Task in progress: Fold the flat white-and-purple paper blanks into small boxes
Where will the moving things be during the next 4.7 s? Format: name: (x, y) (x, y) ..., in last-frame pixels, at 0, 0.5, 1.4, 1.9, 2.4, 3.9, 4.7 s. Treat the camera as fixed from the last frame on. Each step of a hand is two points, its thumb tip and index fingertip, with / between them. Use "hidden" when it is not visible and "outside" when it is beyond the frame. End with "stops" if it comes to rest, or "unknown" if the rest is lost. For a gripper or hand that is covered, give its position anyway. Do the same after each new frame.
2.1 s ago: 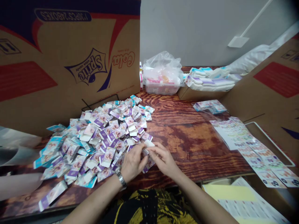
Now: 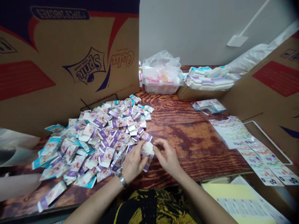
white-and-purple paper box: (147, 150) (148, 150) hidden hidden (162, 140) stops
white-and-purple paper box: hidden hidden (146, 158) (150, 154) (148, 151) (146, 151) hidden
left hand: (145, 156)/(145, 142) (145, 156)/(147, 145) (133, 129)/(123, 112) (150, 163)/(148, 149) (148, 159)/(146, 144) (146, 156)/(145, 139) (133, 127)/(127, 111)
right hand: (155, 149)/(153, 143) (154, 147)/(150, 145) (156, 148)/(154, 140) (153, 150)/(153, 146) (152, 149)/(152, 150) (150, 149)/(147, 147) (150, 155)/(151, 145)

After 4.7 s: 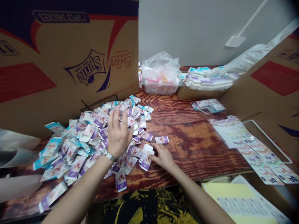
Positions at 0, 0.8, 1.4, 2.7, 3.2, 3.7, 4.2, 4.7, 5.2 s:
white-and-purple paper box: (147, 158) (148, 155) (147, 151) (146, 150) (135, 132) hidden hidden hidden hidden
white-and-purple paper box: hidden hidden hidden hidden (147, 158) (148, 158) (150, 152) (147, 151) (146, 147)
left hand: (133, 127)/(127, 111) (149, 163)/(147, 149) (147, 158)/(144, 142) (144, 157)/(143, 140) (136, 138)/(130, 121) (144, 151)/(143, 136) (151, 160)/(147, 144) (146, 158)/(145, 145) (145, 153)/(143, 140)
right hand: (150, 156)/(151, 145) (153, 148)/(152, 150) (152, 146)/(152, 150) (151, 148)/(147, 146) (154, 147)/(150, 137) (151, 152)/(152, 148) (154, 147)/(153, 149) (153, 146)/(151, 147) (152, 153)/(149, 147)

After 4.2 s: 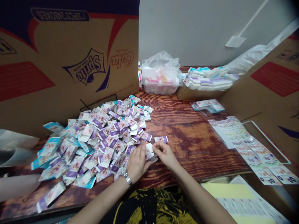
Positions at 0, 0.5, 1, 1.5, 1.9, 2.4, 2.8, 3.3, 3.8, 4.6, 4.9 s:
white-and-purple paper box: (149, 152) (147, 150) (146, 147) (145, 149) (144, 150) hidden hidden hidden hidden hidden hidden
white-and-purple paper box: hidden hidden hidden hidden hidden (150, 157) (150, 152) (147, 151) (147, 148) (142, 145) (127, 134)
left hand: (151, 160)/(146, 143) (145, 157)/(144, 145) (144, 153)/(142, 140) (144, 155)/(142, 139) (144, 150)/(143, 135) (137, 137)/(133, 121) (148, 159)/(148, 144) (145, 156)/(147, 146) (146, 154)/(147, 146) (141, 145)/(138, 129) (120, 115)/(104, 95)
right hand: (153, 147)/(152, 148) (152, 146)/(151, 147) (151, 153)/(148, 147) (148, 147)/(147, 145) (150, 151)/(144, 144) (156, 152)/(156, 149) (153, 148)/(152, 148) (153, 146)/(152, 144) (152, 150)/(148, 147) (151, 151)/(147, 141) (150, 154)/(149, 144)

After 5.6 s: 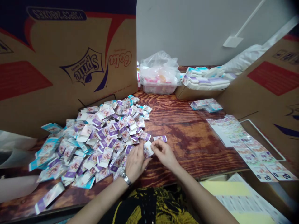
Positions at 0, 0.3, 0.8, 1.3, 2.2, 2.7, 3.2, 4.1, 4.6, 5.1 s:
white-and-purple paper box: (148, 149) (146, 149) (146, 148) (144, 148) (96, 120) (96, 120) (96, 120) (96, 120) hidden hidden
white-and-purple paper box: hidden hidden hidden hidden (146, 156) (148, 149) (146, 146) (144, 149) (122, 132) (103, 117)
white-and-purple paper box: hidden hidden hidden hidden hidden hidden hidden hidden (145, 157) (148, 149)
left hand: (148, 157)/(145, 141) (143, 155)/(144, 143) (144, 155)/(145, 145) (143, 154)/(142, 138) (142, 150)/(141, 136) (144, 157)/(145, 143) (144, 154)/(142, 139) (143, 153)/(141, 137) (122, 122)/(110, 105) (150, 159)/(144, 142)
right hand: (152, 145)/(152, 148) (152, 146)/(151, 147) (151, 151)/(146, 147) (149, 149)/(144, 144) (152, 147)/(152, 147) (151, 147)/(151, 146) (153, 150)/(151, 144) (149, 150)/(143, 146) (148, 153)/(148, 144) (152, 145)/(152, 147)

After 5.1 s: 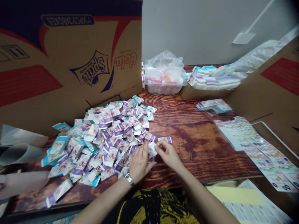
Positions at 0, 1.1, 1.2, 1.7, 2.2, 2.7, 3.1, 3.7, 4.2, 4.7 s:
white-and-purple paper box: (152, 150) (149, 149) (150, 149) (146, 150) (142, 138) (138, 127) (135, 118) stops
white-and-purple paper box: hidden hidden hidden hidden (149, 158) (150, 155) (152, 154) (152, 154) (149, 150) (150, 150)
left hand: (153, 160)/(148, 142) (147, 155)/(148, 145) (147, 156)/(148, 145) (146, 153)/(145, 137) (136, 134)/(130, 118) (151, 164)/(149, 149) (151, 163)/(150, 149) (155, 165)/(150, 147) (148, 157)/(146, 144) (146, 155)/(147, 143)
right hand: (155, 146)/(156, 148) (155, 149)/(150, 146) (155, 145)/(151, 143) (152, 151)/(146, 146) (152, 153)/(152, 147) (151, 152)/(153, 146) (155, 151)/(155, 148) (159, 151)/(159, 153) (155, 153)/(152, 150) (152, 154)/(148, 149)

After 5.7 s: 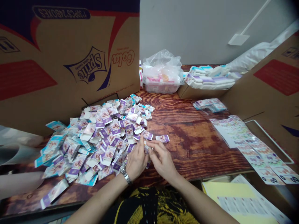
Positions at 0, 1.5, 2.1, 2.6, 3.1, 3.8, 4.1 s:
white-and-purple paper box: hidden (149, 148) (149, 148) (146, 148) (135, 127) (122, 101) (122, 101)
white-and-purple paper box: hidden hidden hidden hidden (147, 156) (150, 150) (147, 146)
left hand: (145, 152)/(143, 136) (146, 155)/(147, 142) (145, 155)/(148, 144) (145, 152)/(144, 136) (139, 138)/(134, 124) (147, 156)/(148, 143) (147, 153)/(144, 140)
right hand: (150, 150)/(144, 144) (154, 145)/(154, 147) (154, 145)/(150, 142) (150, 150)/(145, 143) (150, 152)/(151, 144) (152, 149)/(152, 147) (154, 149)/(152, 144)

